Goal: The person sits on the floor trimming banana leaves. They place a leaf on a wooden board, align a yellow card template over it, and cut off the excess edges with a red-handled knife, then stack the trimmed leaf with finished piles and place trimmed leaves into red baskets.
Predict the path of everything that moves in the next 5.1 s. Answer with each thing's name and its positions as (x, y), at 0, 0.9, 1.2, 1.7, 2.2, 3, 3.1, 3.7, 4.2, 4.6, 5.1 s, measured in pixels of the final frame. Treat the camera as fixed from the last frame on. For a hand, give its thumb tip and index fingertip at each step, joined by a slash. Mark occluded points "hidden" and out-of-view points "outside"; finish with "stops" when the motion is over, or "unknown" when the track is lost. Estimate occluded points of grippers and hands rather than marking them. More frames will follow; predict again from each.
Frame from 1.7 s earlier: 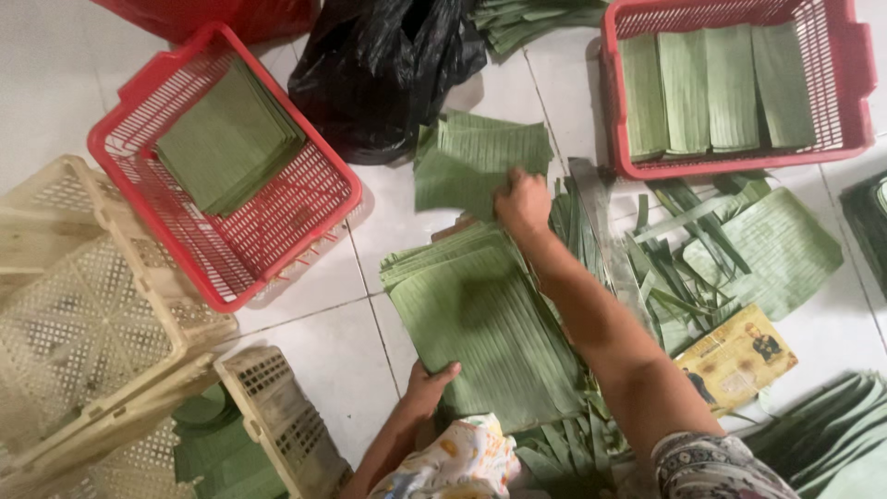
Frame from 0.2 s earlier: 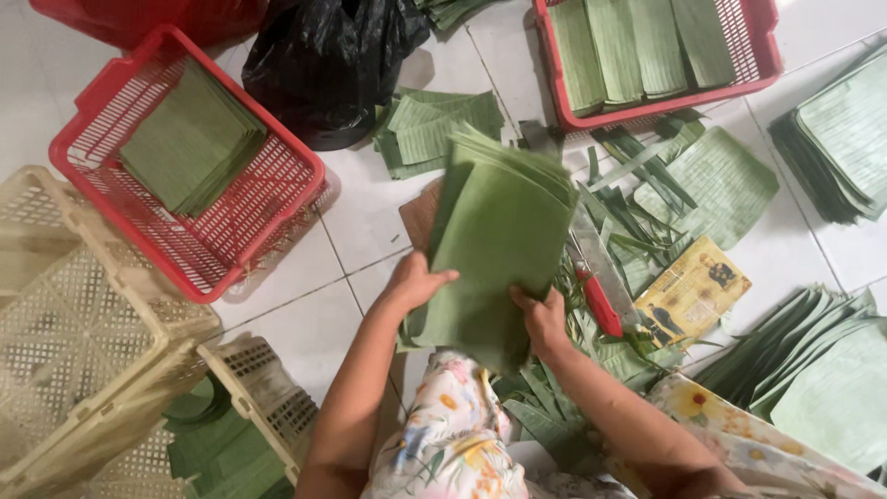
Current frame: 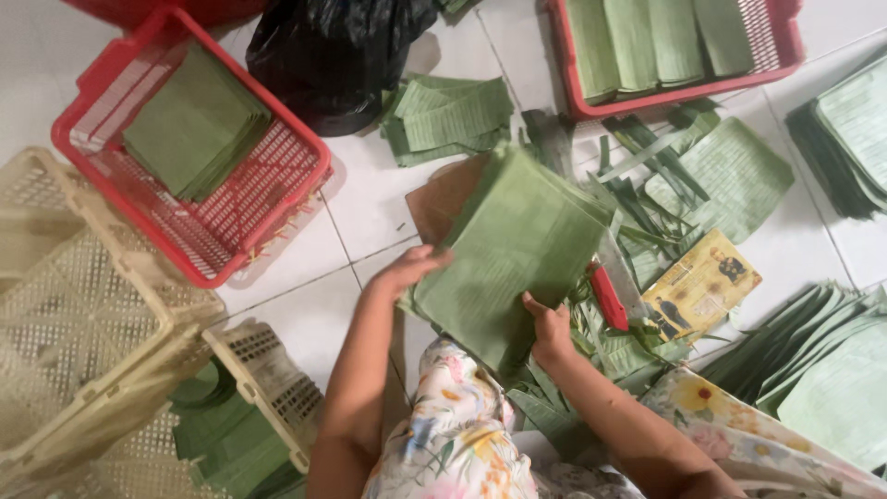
stack of large banana leaf sheets: (509, 261) (477, 236) (479, 234) (480, 234) (478, 233) (474, 237) (478, 235) (477, 232) (449, 241) (469, 232) (467, 239)
yellow card template: (700, 288) (700, 288) (700, 288) (700, 288) (700, 288) (700, 288) (700, 288) (712, 282) (513, 246) (470, 237) (469, 239)
left hand: (444, 248)/(451, 251) (415, 292)/(387, 270) (418, 291)/(391, 269) (407, 255)/(373, 224) (403, 258)/(389, 242) (426, 273)/(414, 269) (426, 270)/(411, 268) (414, 267)/(406, 265) (407, 273)/(404, 268) (407, 273)/(401, 271) (401, 280)/(395, 279)
right hand: (524, 292)/(528, 282) (503, 284)/(487, 294) (505, 286)/(491, 292) (453, 282)/(452, 283) (416, 244)/(390, 213) (580, 208)/(620, 178) (643, 213)/(693, 198) (735, 270)/(786, 270) (521, 214)/(542, 191) (473, 208)/(493, 196) (469, 211)/(493, 199)

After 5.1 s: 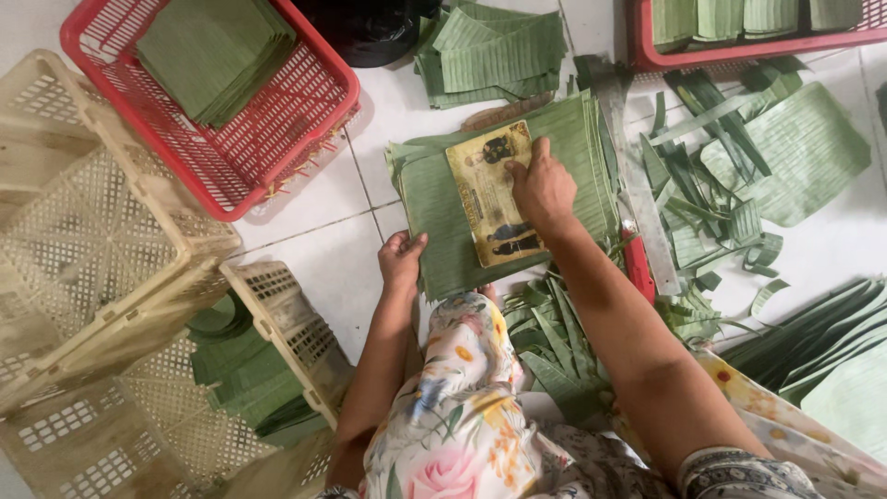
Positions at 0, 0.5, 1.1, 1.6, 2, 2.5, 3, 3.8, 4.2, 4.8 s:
red-handled knife: (636, 261) (636, 261) (636, 245) (676, 207) (572, 188) (570, 192) (568, 191) (632, 201) (551, 169) (549, 172)
left hand: (426, 232)/(419, 230) (517, 232)/(499, 172) (529, 242)/(500, 172) (526, 243)/(520, 171) (517, 244)/(520, 171) (519, 243)/(520, 171) (525, 245)/(520, 170) stops
right hand: (509, 163)/(537, 153) (511, 163)/(539, 150) (634, 254)/(655, 243) (660, 212)/(675, 206) (551, 204)/(580, 189) (550, 206)/(579, 192) (549, 207)/(578, 192) (629, 198)/(618, 219) (546, 184)/(563, 180) (542, 185)/(558, 180)

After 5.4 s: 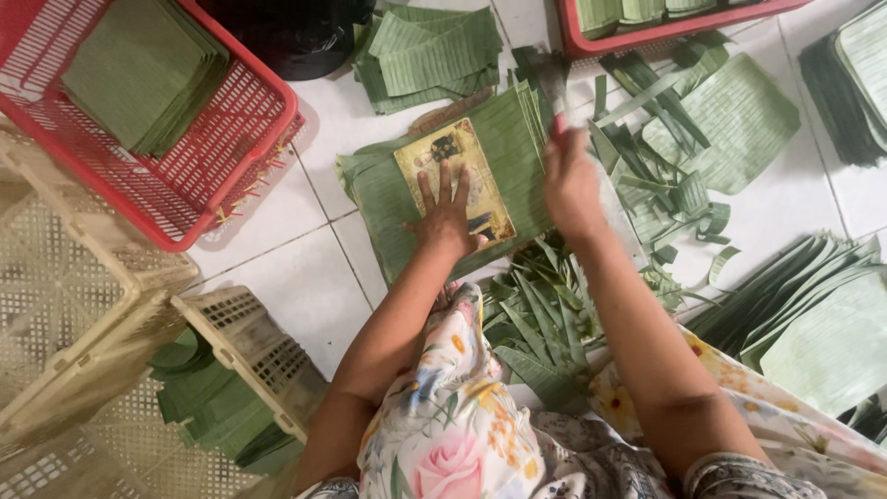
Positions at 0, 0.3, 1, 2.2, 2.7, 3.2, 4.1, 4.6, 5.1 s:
red-handled knife: (559, 128) (499, 166) (486, 151) (547, 293) (492, 184) (490, 158) (533, 255) (547, 286) (496, 166)
right hand: (552, 147)/(562, 139) (494, 184)/(509, 176) (480, 169)/(496, 161) (542, 313)/(555, 304) (490, 199)/(500, 192) (484, 179)/(489, 177) (532, 275)/(545, 268) (541, 307)/(553, 295) (494, 184)/(511, 181)

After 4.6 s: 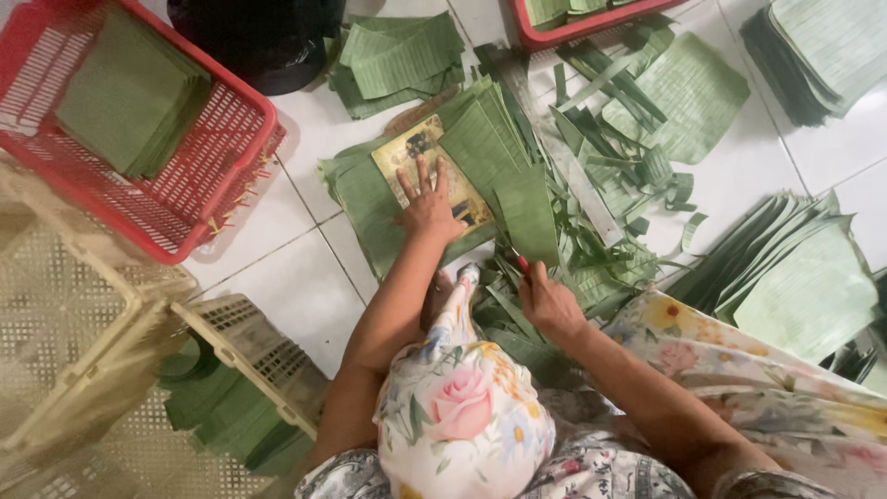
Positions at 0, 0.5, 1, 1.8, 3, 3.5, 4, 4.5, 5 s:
red-handled knife: (524, 262) (464, 153) (460, 149) (473, 166) (494, 211) (532, 269) (454, 137) (461, 153) (534, 291)
right hand: (520, 282)/(531, 270) (464, 170)/(481, 167) (461, 165)/(472, 159) (474, 186)/(491, 181) (496, 227)/(506, 222) (529, 289)/(543, 275) (452, 154)/(464, 146) (459, 170)/(473, 165) (534, 293)/(545, 289)

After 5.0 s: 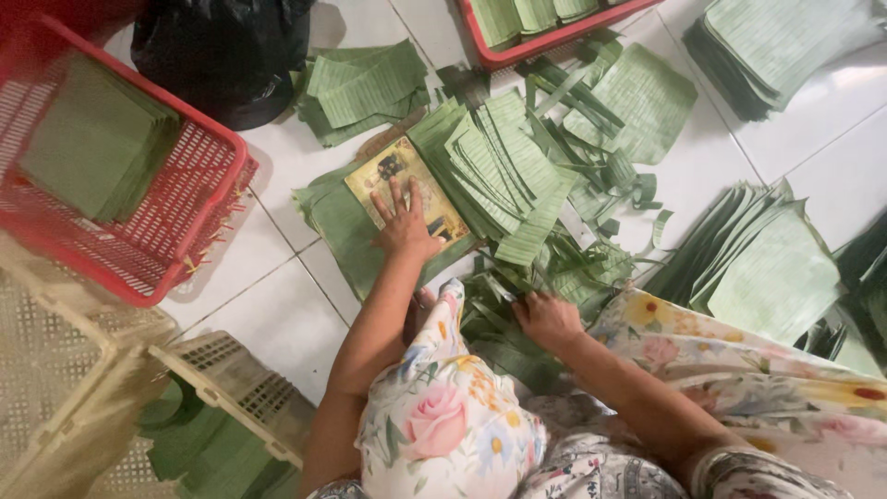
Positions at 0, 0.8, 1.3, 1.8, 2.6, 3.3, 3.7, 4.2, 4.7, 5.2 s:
red-handled knife: (516, 299) (528, 323) stops
bunch of banana leaf offcuts: (499, 166) (488, 153) (478, 150) (459, 147) (463, 161) (457, 158) (459, 159) (451, 165) (510, 157) (669, 139)
left hand: (444, 243)/(411, 176) (444, 238)/(430, 165) (440, 237)/(430, 169) (436, 230)/(445, 175) (427, 229)/(452, 175) (427, 222)/(450, 182) (425, 220)/(438, 175) (446, 244)/(434, 188) (430, 225)/(426, 192) (442, 236)/(425, 183)
right hand: (516, 302)/(527, 297) (481, 197)/(493, 156) (479, 185)/(507, 125) (453, 193)/(489, 139) (563, 178)/(574, 177) (460, 169)/(484, 132) (461, 170)/(481, 140) (457, 183)/(481, 151) (519, 160)/(520, 129) (661, 144)/(676, 135)

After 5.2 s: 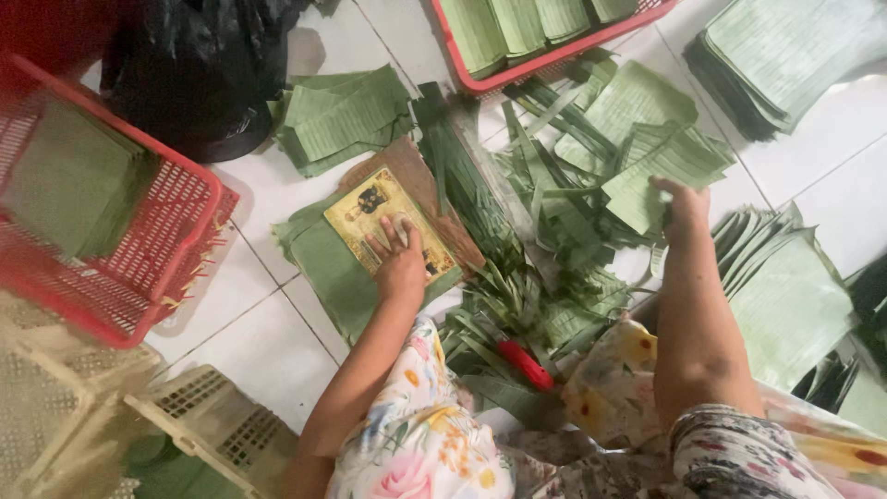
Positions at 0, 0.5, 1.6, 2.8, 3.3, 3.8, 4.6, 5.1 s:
stack of large banana leaf sheets: (364, 254) (364, 254) (347, 266) (314, 276) (398, 219) (381, 236) (362, 254) (362, 253)
yellow card template: (389, 230) (382, 234) (367, 228) (354, 260) (366, 267) (344, 284) (376, 245) (377, 245)
bunch of banana leaf offcuts: (663, 173) (629, 184) stops
left hand: (424, 273)/(404, 219) (404, 244)/(396, 219) (413, 262)/(414, 272) (448, 321)/(450, 289) (341, 289)/(348, 280) (329, 301)/(327, 291) (329, 297)/(326, 291) (313, 290)/(323, 284)
right hand: (655, 176)/(671, 165) (640, 122)/(721, 95) (261, 244)/(308, 220) (314, 266)/(305, 257) (409, 268)/(420, 250) (378, 304)/(388, 298) (386, 246)/(408, 216) (385, 244)/(409, 214)

